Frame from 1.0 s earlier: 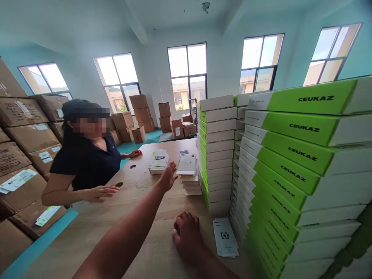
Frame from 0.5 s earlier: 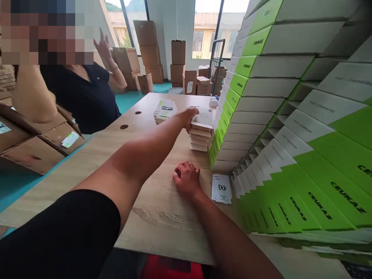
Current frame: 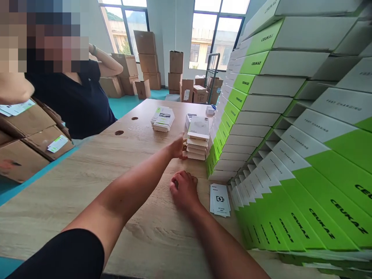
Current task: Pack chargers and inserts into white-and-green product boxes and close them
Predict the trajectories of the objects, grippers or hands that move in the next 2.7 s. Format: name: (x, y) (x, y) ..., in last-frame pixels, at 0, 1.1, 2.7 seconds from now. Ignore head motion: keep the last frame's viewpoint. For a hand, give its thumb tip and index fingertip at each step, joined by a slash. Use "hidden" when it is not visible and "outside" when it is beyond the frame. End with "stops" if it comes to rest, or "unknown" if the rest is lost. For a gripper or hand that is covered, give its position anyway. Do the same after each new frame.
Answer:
small white box with orange side: (199, 128) hidden (170, 189)
white insert card with battery icon: (220, 199) (220, 199) (195, 235)
right hand: (173, 184)/(172, 183) (168, 174)/(174, 167) (226, 272)/(220, 268)

